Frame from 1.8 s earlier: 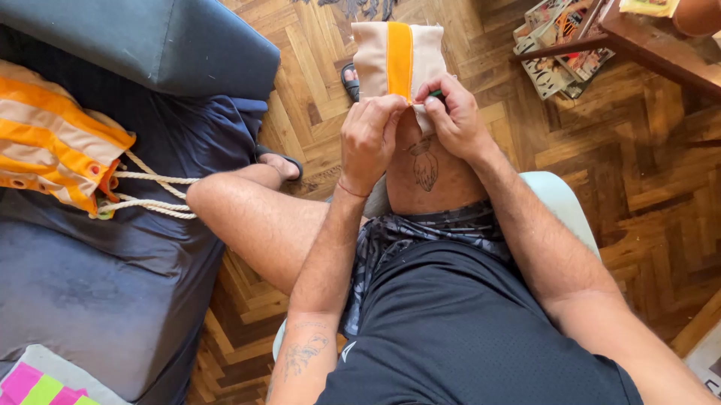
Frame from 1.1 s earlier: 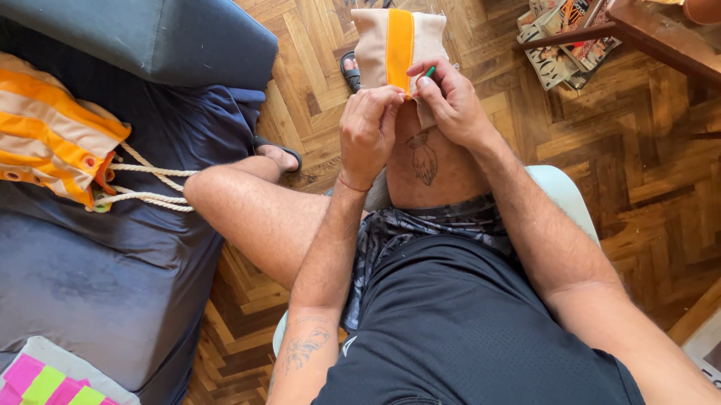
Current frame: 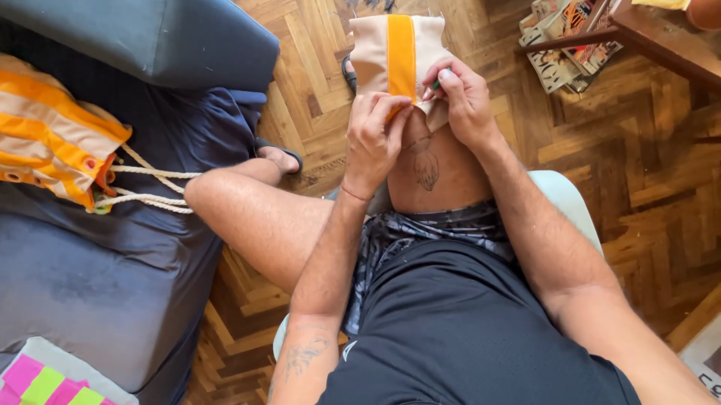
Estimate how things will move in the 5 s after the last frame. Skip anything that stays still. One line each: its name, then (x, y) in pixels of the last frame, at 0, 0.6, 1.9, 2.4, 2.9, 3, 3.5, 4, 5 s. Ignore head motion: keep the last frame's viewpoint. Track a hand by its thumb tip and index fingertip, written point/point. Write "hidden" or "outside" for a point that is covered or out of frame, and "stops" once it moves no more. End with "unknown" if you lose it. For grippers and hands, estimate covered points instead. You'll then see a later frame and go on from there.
beige and orange striped fabric piece: (400, 58) (400, 61) (389, 57) (393, 91) (409, 193) (460, 240) (459, 243) (447, 236) (450, 218)
green-handled seam ripper: (434, 87) (427, 95) (429, 54) (448, 119) (462, 182) (461, 193) (479, 197) (471, 198) (492, 171)
left hand: (409, 107)/(408, 103) (404, 106)/(402, 107) (404, 90)/(405, 83) (406, 155)/(409, 149) (435, 239)/(444, 229) (427, 240)/(435, 232) (429, 241)/(437, 239) (419, 229)/(419, 225) (404, 218)/(398, 207)
right hand: (442, 69)/(427, 84) (432, 82)/(416, 91) (442, 39)/(425, 52) (465, 91)/(438, 110) (475, 157)/(445, 177) (468, 164)/(439, 192) (493, 169)/(457, 187) (480, 174)/(448, 196) (516, 148)/(480, 161)

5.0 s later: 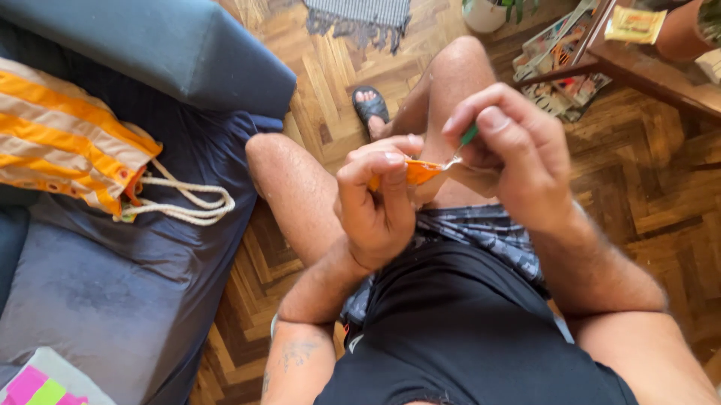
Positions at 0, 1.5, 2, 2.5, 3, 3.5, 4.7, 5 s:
beige and orange striped fabric piece: (433, 174) (420, 186) (414, 179) (416, 178) (417, 168) (413, 157) (417, 168) (409, 160)
green-handled seam ripper: (467, 136) (447, 155) (454, 144) (446, 154) (467, 122) (452, 128) (454, 144) (450, 154)
left hand: (393, 170)/(389, 163) (382, 167)/(382, 163) (362, 154)/(362, 154) (371, 151)/(369, 149) (362, 140)/(360, 137) (365, 131)/(365, 123) (367, 126)/(367, 131) (368, 111)/(366, 108)
right hand: (484, 113)/(458, 129) (457, 130)/(426, 147) (468, 126)/(428, 135) (454, 134)/(430, 157) (486, 105)/(458, 123) (469, 113)/(439, 131) (469, 118)/(440, 143) (471, 127)/(446, 148)

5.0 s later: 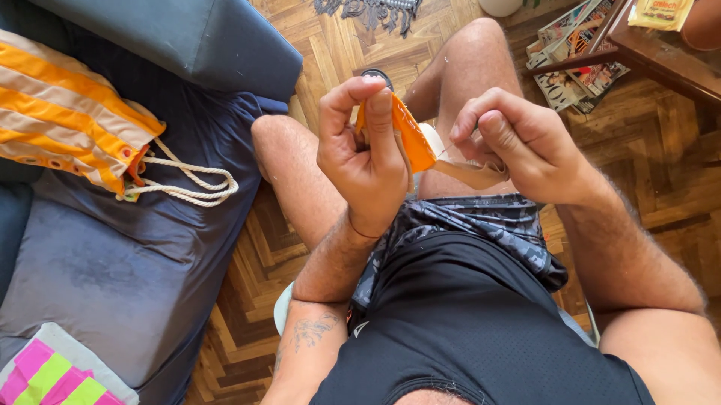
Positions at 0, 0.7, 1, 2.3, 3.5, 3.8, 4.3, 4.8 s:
beige and orange striped fabric piece: (421, 146) (419, 155) (421, 166) (420, 158) (424, 164) (419, 155) (465, 41) (453, 1)
green-handled seam ripper: (464, 141) (457, 178) (458, 185) hidden (456, 172) (498, 133) hidden hidden
left hand: (382, 92)/(379, 89) (385, 92)/(382, 83) (381, 107)/(377, 98) (356, 106)/(352, 101) (379, 138)/(378, 142) (335, 110)/(333, 107) (464, 2)/(449, 11) (448, 49)/(460, 40)
right hand: (488, 113)/(460, 135) (475, 213)/(461, 190) (478, 221)/(459, 197) (536, 162)/(484, 165) (474, 165)/(440, 169) (516, 126)/(477, 130) outside outside/(501, 4)

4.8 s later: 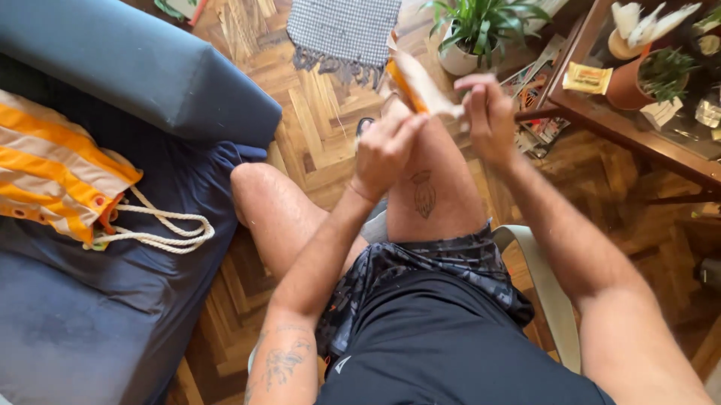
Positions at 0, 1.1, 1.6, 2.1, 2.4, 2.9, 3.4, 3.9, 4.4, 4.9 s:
beige and orange striped fabric piece: (417, 85) (408, 118) (409, 115) (416, 114) (428, 123) (408, 111) (417, 104) (417, 114) (401, 110) (385, 112)
green-handled seam ripper: hidden (426, 134) (423, 131) (430, 127) (449, 106) (424, 106) (440, 95) (455, 107) (428, 112) (410, 120)
left hand: (414, 122)/(424, 116) (401, 142)/(402, 138) (401, 142)/(407, 138) (390, 135)/(399, 129) (407, 133)/(409, 130) (379, 112)/(382, 105) (410, 80)/(404, 86) (409, 148)/(415, 120) (402, 134)/(402, 128) (384, 133)/(387, 124)
right hand: (476, 86)/(456, 88) (431, 126)/(423, 135) (428, 128)/(415, 127) (436, 124)/(424, 123) (459, 91)/(447, 102) (432, 95)/(422, 104) (449, 83)/(439, 92) (466, 94)/(454, 103) (437, 100)/(422, 109) (418, 108)/(403, 117)

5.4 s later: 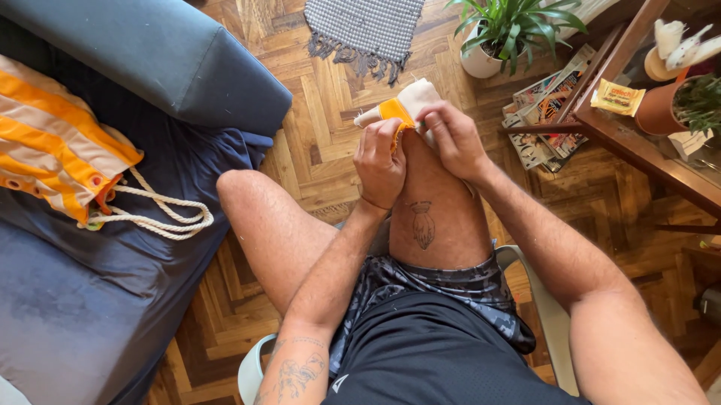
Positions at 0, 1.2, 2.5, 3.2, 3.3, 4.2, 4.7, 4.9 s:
beige and orange striped fabric piece: (403, 109) (414, 119) (398, 116) stops
green-handled seam ripper: hidden (443, 109) (407, 127) (412, 122) (412, 123) hidden hidden hidden
left hand: (399, 129)/(400, 120) (427, 145)/(394, 121) (390, 129)/(389, 127) (388, 131)/(388, 127) (389, 131)/(388, 128) (384, 116)/(385, 111) (392, 106)/(392, 103) (392, 106)/(391, 103)
right hand: (431, 113)/(418, 117) (458, 99)/(438, 106) (409, 116)/(400, 119) (424, 110)/(410, 115) (422, 112)/(410, 116) (428, 116)/(414, 117) stops

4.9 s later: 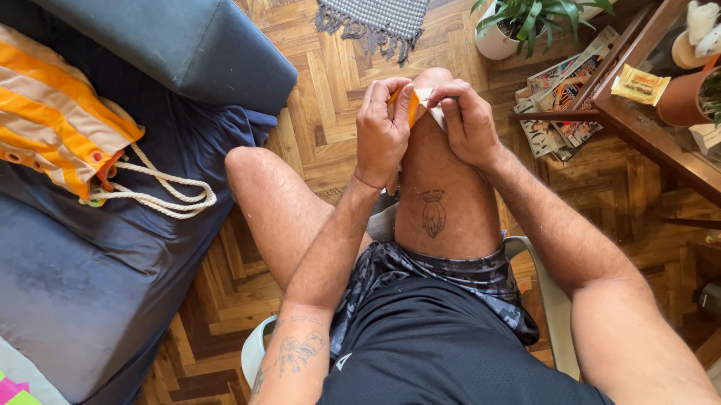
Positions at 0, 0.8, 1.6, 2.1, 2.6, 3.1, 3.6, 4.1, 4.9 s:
beige and orange striped fabric piece: (417, 101) (419, 109) (419, 106) (418, 104) (425, 110) (416, 112) (408, 114) (406, 107) (405, 107)
green-handled seam ripper: hidden hidden (439, 103) (439, 98) (451, 90) (436, 108) (420, 117) stops
left hand: (407, 87)/(407, 83) (417, 102)/(416, 92) (405, 111)/(402, 105) (406, 113)/(401, 106) (434, 129)/(421, 125) (410, 132)/(412, 129) (403, 123)/(405, 120) (406, 122)/(405, 122) (399, 123)/(399, 121)
right hand: (448, 99)/(434, 99) (430, 98)/(424, 96) (448, 94)/(436, 98) (447, 90)/(433, 97) (461, 76)/(449, 88) (436, 102)/(431, 117) (429, 106)/(418, 109) (425, 105)/(411, 109) (424, 103)/(411, 109)

